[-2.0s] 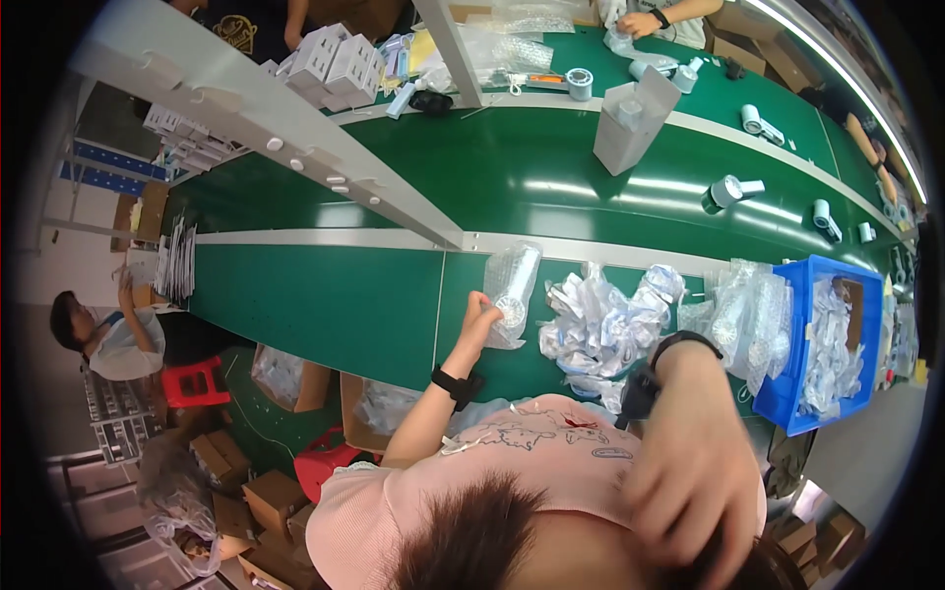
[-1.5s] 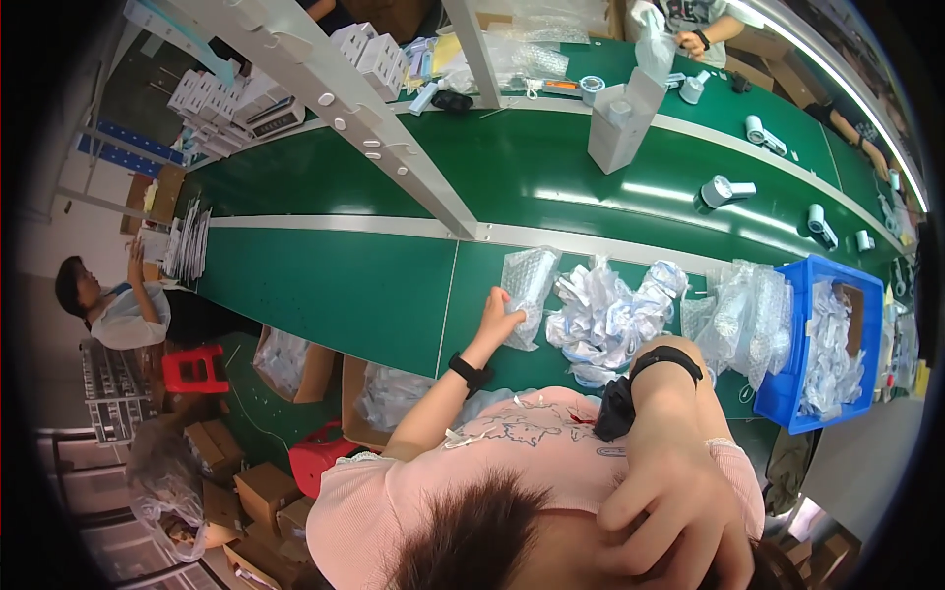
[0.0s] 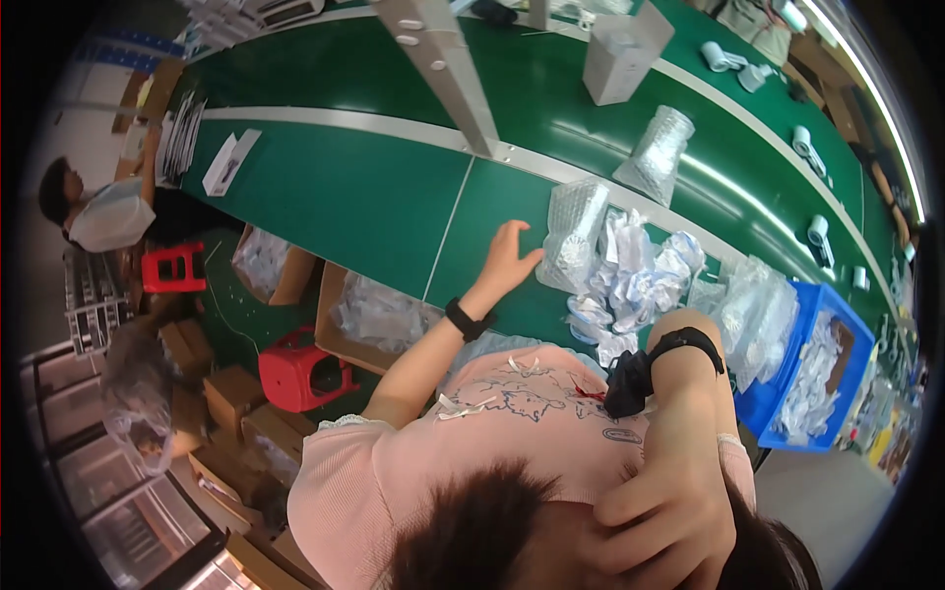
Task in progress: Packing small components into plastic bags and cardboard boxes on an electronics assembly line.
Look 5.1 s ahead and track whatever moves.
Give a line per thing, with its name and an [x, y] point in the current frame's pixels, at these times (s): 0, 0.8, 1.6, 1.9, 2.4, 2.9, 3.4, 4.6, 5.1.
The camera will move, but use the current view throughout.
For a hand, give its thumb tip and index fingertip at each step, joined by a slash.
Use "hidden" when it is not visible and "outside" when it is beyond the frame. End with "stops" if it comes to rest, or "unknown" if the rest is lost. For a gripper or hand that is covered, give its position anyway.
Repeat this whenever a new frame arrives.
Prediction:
bubble-wrapped handheld fan: [656, 155] [656, 155] [656, 155] [656, 155] [579, 128] [638, 146] [588, 178] [522, 244] hidden
white cardboard box: [227, 164] [223, 163] [229, 179] [322, 152] [430, 74] [472, 143] [525, 197] [511, 244] [506, 225]
small plastic accessory packet: hidden hidden hidden hidden hidden hidden hidden [578, 258] [512, 238]
left hand: [539, 255]/[524, 229] [253, 149]/[237, 135] [323, 209]/[330, 203] [402, 197]/[435, 145] [486, 242]/[478, 186] [507, 239]/[487, 187] [544, 253]/[510, 204] [501, 240]/[490, 235] [503, 229]/[489, 226]
right hand: outside [452, 215]/[441, 201] [419, 268]/[409, 208] [476, 292]/[493, 222] [581, 102]/[613, 91] [654, 119]/[662, 109] [599, 193]/[642, 187] [609, 255]/[607, 237] [510, 283]/[504, 264]

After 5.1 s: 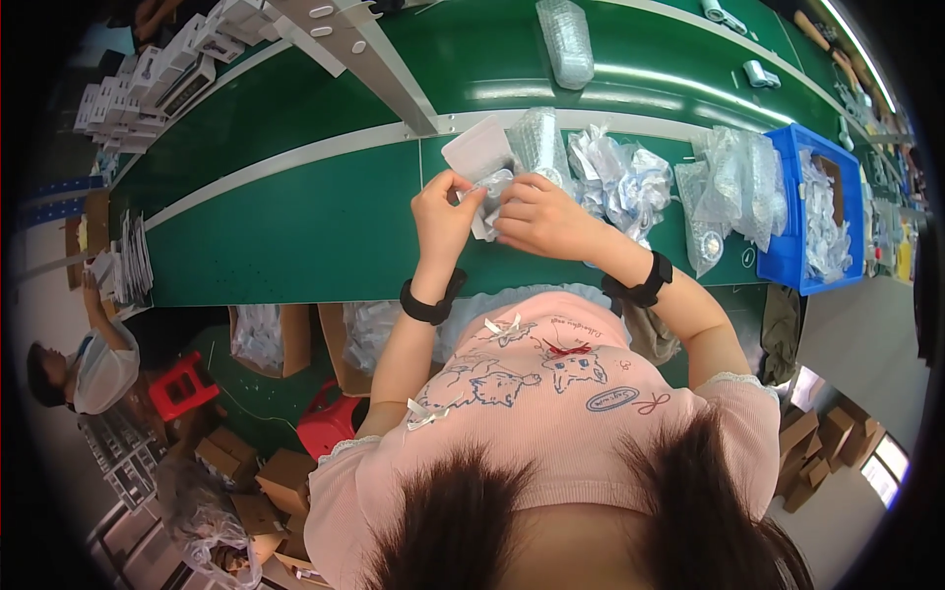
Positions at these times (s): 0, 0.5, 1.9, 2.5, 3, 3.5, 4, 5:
white cardboard box: [487, 180] [485, 190] outside [417, 12] stops
bubble-wrapped handheld fan: [565, 43] [565, 43] [565, 43] [533, 95] [652, 156] [576, 150] [573, 194] [556, 121]
white cardboard box: hidden hidden [178, 244] [178, 244] [183, 233] [223, 226] [410, 208] [489, 147]
right hand: [511, 240]/[498, 223] [528, 251]/[501, 232] [510, 25]/outside [498, 45]/[504, 30] [632, 112]/[618, 99] [557, 117]/[557, 84] [574, 175]/[568, 121] [575, 115]/[606, 100]

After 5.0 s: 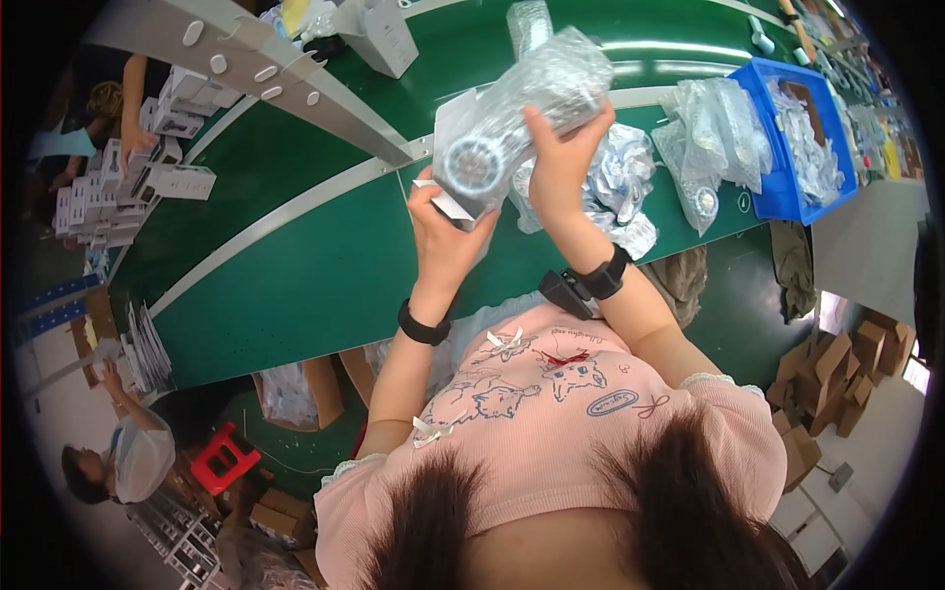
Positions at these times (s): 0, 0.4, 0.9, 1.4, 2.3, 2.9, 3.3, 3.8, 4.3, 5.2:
bubble-wrapped handheld fan: [520, 118] [449, 203] [449, 207] hidden hidden hidden hidden hidden hidden hidden
white cardboard box: [461, 162] [445, 199] [439, 200] [446, 198] [507, 155] [521, 68] [528, 25] [511, 19] stops
small plastic accessory packet: hidden hidden [629, 132] [451, 217] [498, 169] hidden hidden hidden hidden hidden
bubble-wrapped handheld fan: [530, 25] [530, 25] [530, 25] [530, 25] [530, 25] [530, 25] [530, 25] [357, 91] [363, 114] [446, 118]
white cardboard box: hidden hidden hidden hidden [180, 330] [180, 330] [187, 324] [236, 282] [335, 279] [437, 230]
left hand: [495, 212]/[440, 184] [476, 222]/[421, 215] [455, 227]/[437, 216] [434, 206]/[420, 212] [418, 210]/[403, 202] [210, 315]/[189, 306] [193, 320]/[184, 317] [263, 277]/[265, 268] [343, 264]/[319, 231] [463, 256]/[438, 203]
right hand: [536, 108]/[562, 85] [590, 131]/[592, 110] [627, 128]/[636, 123] [469, 225]/[453, 214] [524, 196]/[514, 102] [528, 32]/[573, 1] [480, 70]/[472, 52] [412, 76]/[419, 39] [446, 80]/[445, 33] [514, 89]/[481, 31]

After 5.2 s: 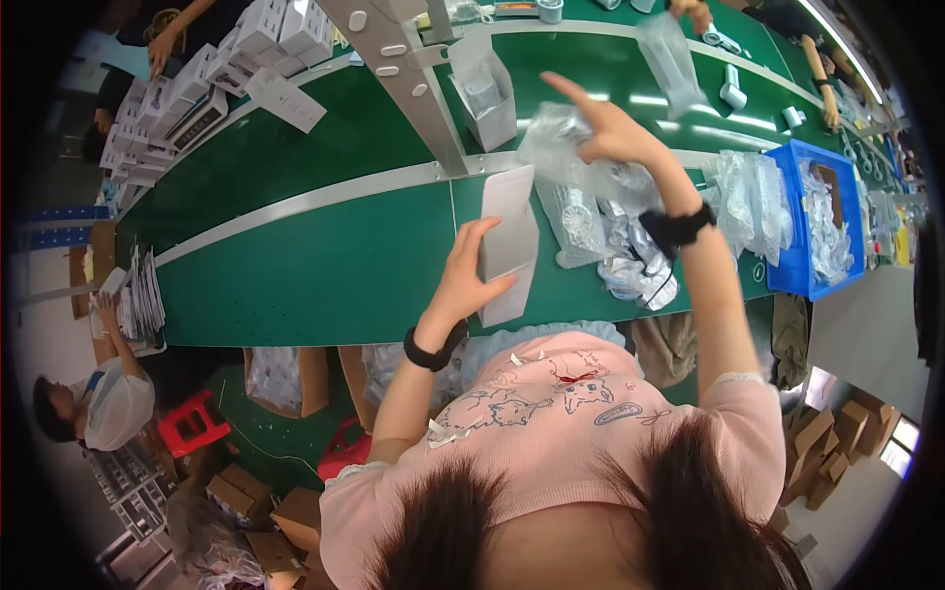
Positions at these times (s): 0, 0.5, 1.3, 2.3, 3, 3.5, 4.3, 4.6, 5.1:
bubble-wrapped handheld fan: [571, 221] [571, 221] [571, 221] [571, 221] [571, 221] [571, 221] [571, 221] [571, 221] [569, 196]
white cardboard box: [484, 91] [463, 90] [406, 51] stops
bubble-wrapped handheld fan: [583, 155] [522, 87] [600, 121] [520, 228] hidden hidden hidden hidden hidden
white cardboard box: [508, 248] [472, 238] [525, 168] [519, 223] [507, 219] [644, 104] [709, 69] stops
small plastic accessory packet: hidden hidden hidden [623, 165] [508, 218] [615, 125] hidden hidden hidden
bubble-wrapped handheld fan: [670, 62] [670, 62] [670, 62] [670, 62] [670, 62] [670, 62] [561, 88] [611, 130] [701, 216]
left hand: [513, 277]/[501, 222] [488, 274]/[462, 221] [549, 218]/[500, 183] [512, 244]/[498, 236] [486, 222]/[474, 228] [577, 98]/[567, 77] [543, 111]/[529, 97] [589, 168]/[584, 145] [565, 232]/[541, 200]
right hand: [596, 133]/[577, 71] [512, 86]/[478, 58] [623, 109]/[633, 84] [622, 174]/[625, 159] [531, 264]/[514, 241] [629, 149]/[645, 96] [631, 114]/[634, 100] [599, 126]/[584, 126] [692, 232]/[700, 200]

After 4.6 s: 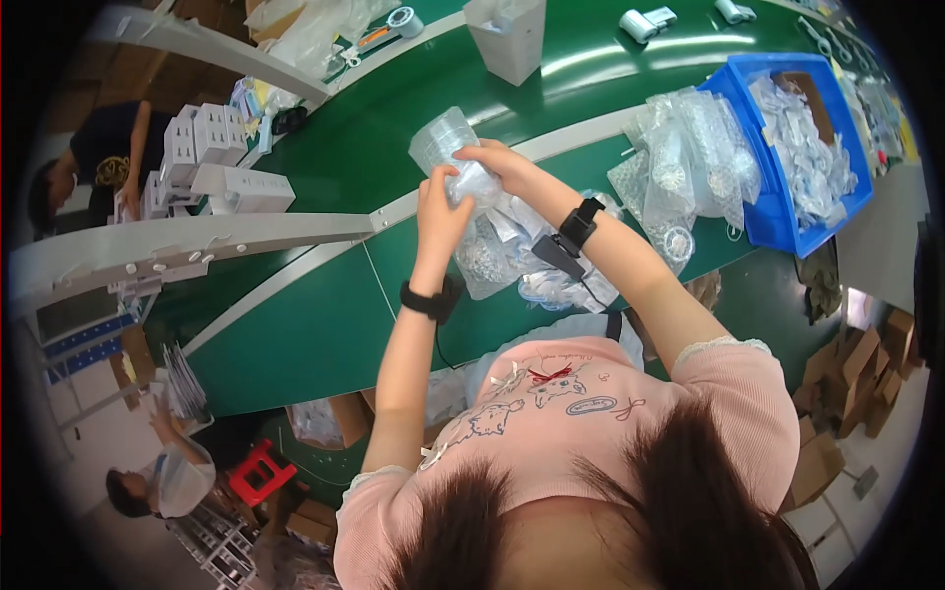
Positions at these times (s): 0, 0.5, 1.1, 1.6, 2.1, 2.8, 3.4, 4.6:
bubble-wrapped handheld fan: [484, 254] [459, 225] [589, 215] [606, 192] [607, 206] [609, 227] stops
bubble-wrapped handheld fan: [455, 155] [612, 201] [623, 257] hidden hidden hidden hidden hidden
white cardboard box: hidden [218, 385] [218, 385] [218, 385] [215, 379] [227, 381] [223, 376] [328, 280]
left hand: [466, 193]/[451, 172] [475, 257]/[442, 235] [586, 248]/[571, 210] [399, 299]/[384, 284] [237, 366]/[225, 360] [235, 363]/[229, 359] [243, 363]/[240, 359] [393, 311]/[348, 251]
right hand: [461, 144]/[456, 144] [612, 216]/[618, 172] [596, 209]/[607, 175] [592, 200]/[599, 164] [529, 211]/[521, 179] unknown

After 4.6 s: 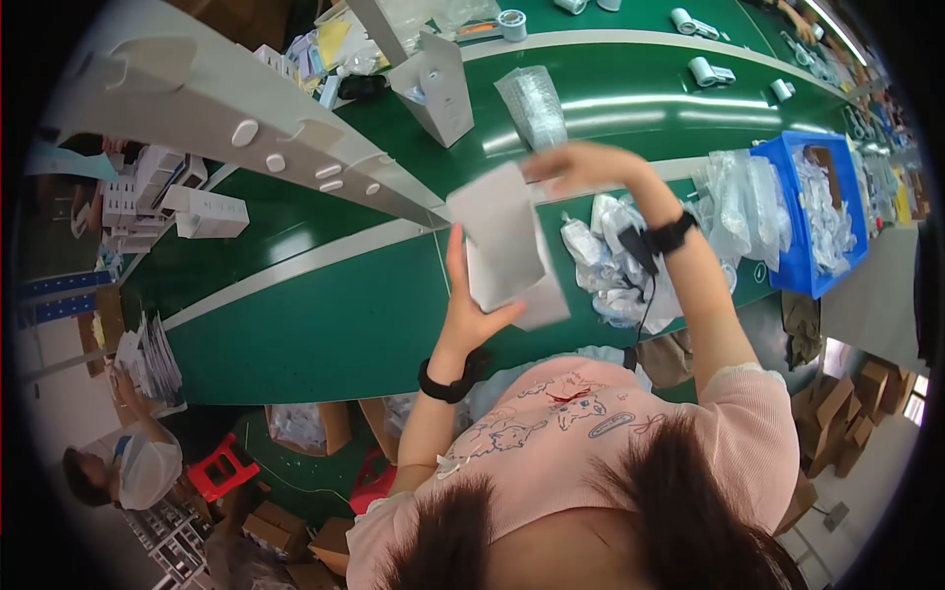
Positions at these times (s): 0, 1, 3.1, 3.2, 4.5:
white cardboard box: [506, 248] [496, 243] [517, 253] [524, 249] [488, 90]
bubble-wrapped handheld fan: [533, 108] [532, 189] [513, 276] [520, 272] hidden
white cardboard box: hidden hidden [182, 396] [182, 396] [198, 329]
left hand: [524, 301]/[478, 226] [522, 262]/[468, 246] [488, 264]/[479, 266] [491, 262]/[482, 264] [208, 318]/[199, 318]
right hand: [550, 193]/[531, 166] [526, 195]/[588, 170] [524, 291]/[523, 227] [521, 291]/[518, 222] [589, 173]/[595, 151]

